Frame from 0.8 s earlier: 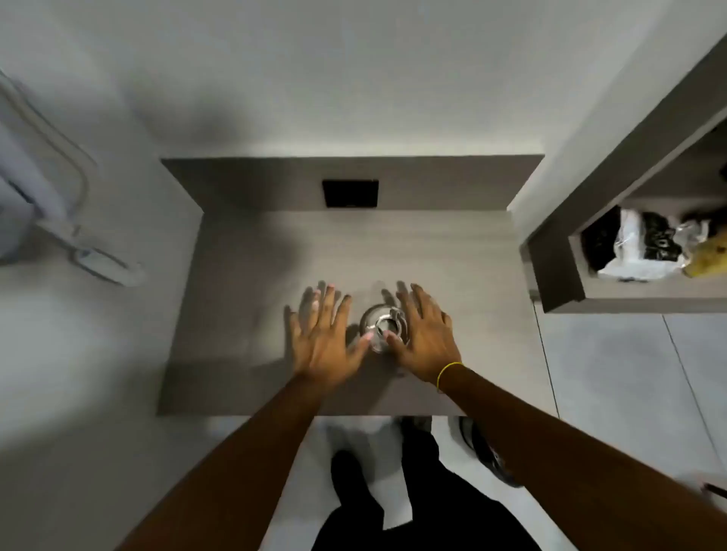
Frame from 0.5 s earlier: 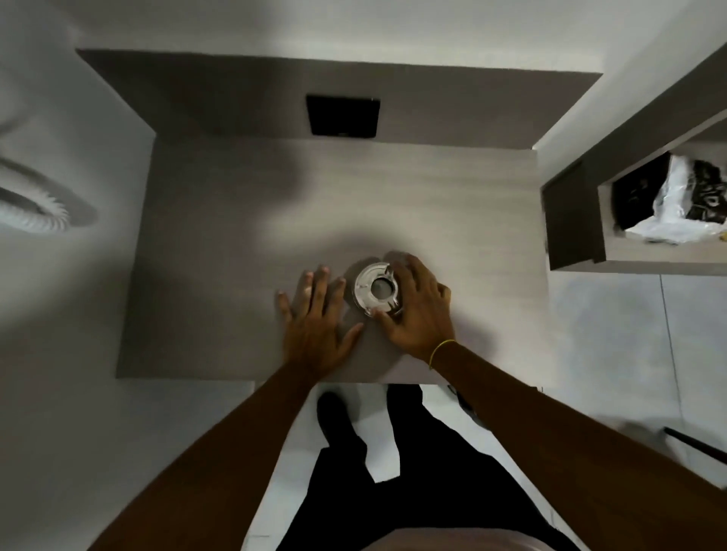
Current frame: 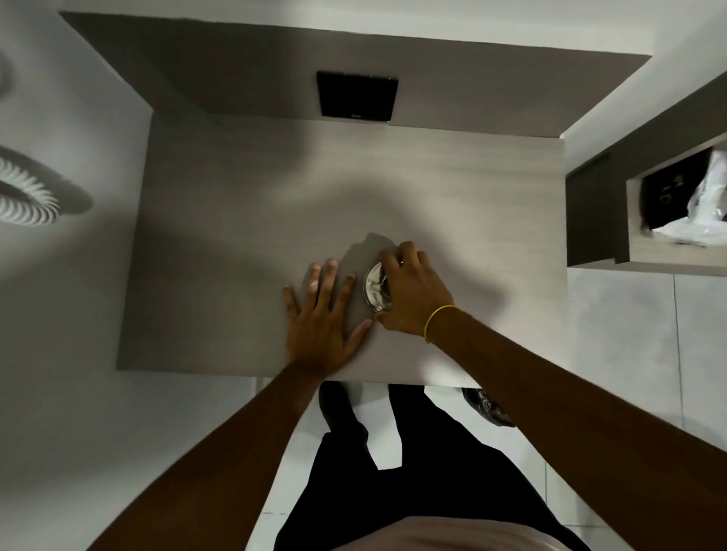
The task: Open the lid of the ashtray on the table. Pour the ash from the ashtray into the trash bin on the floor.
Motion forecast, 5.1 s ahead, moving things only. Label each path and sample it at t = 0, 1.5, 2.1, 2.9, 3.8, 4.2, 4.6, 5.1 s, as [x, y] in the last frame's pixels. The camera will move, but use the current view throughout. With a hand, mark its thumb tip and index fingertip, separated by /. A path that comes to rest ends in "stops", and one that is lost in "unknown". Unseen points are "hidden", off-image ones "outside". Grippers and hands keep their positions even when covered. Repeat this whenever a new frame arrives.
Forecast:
round metal ashtray lid: [384, 285] [464, 271] [472, 276] stops
round metal ashtray bowl: hidden [389, 285] [389, 285] [582, 380] [526, 390] [518, 389] stops
left hand: [367, 317]/[346, 274] [365, 317]/[344, 274] [366, 316]/[344, 273] [545, 404]/[551, 342] [508, 419]/[519, 394] [504, 414]/[513, 390] [496, 408]/[511, 384] [494, 407]/[510, 383]
right hand: [380, 320]/[386, 261] [452, 303]/[476, 247] [406, 290]/[404, 259] [623, 418]/[616, 390] [530, 393]/[541, 377] [524, 391]/[517, 368] stops

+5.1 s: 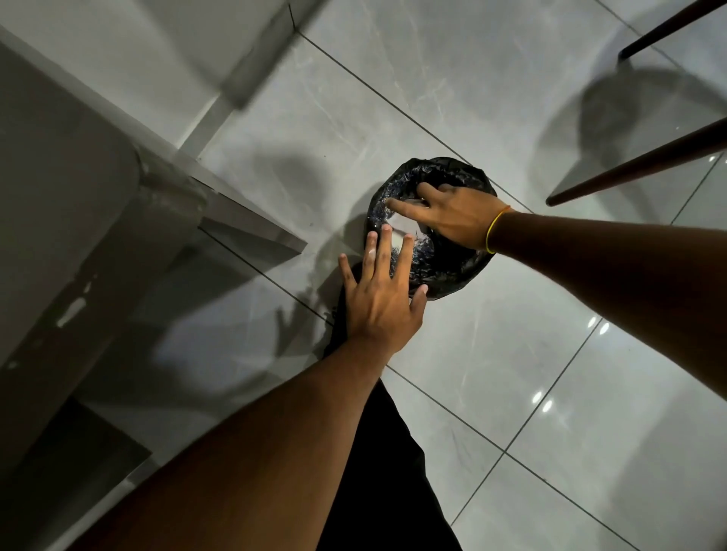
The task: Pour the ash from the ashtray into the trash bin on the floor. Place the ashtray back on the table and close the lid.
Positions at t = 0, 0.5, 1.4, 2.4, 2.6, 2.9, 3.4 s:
round metal ashtray bowl: [427, 219] [426, 217] [467, 209] hidden hidden outside outside
left hand: [421, 285]/[402, 233] [417, 285]/[399, 235] [456, 294]/[451, 202] unknown
right hand: [434, 214]/[394, 196] [438, 215]/[410, 196] [501, 211]/[503, 193] unknown

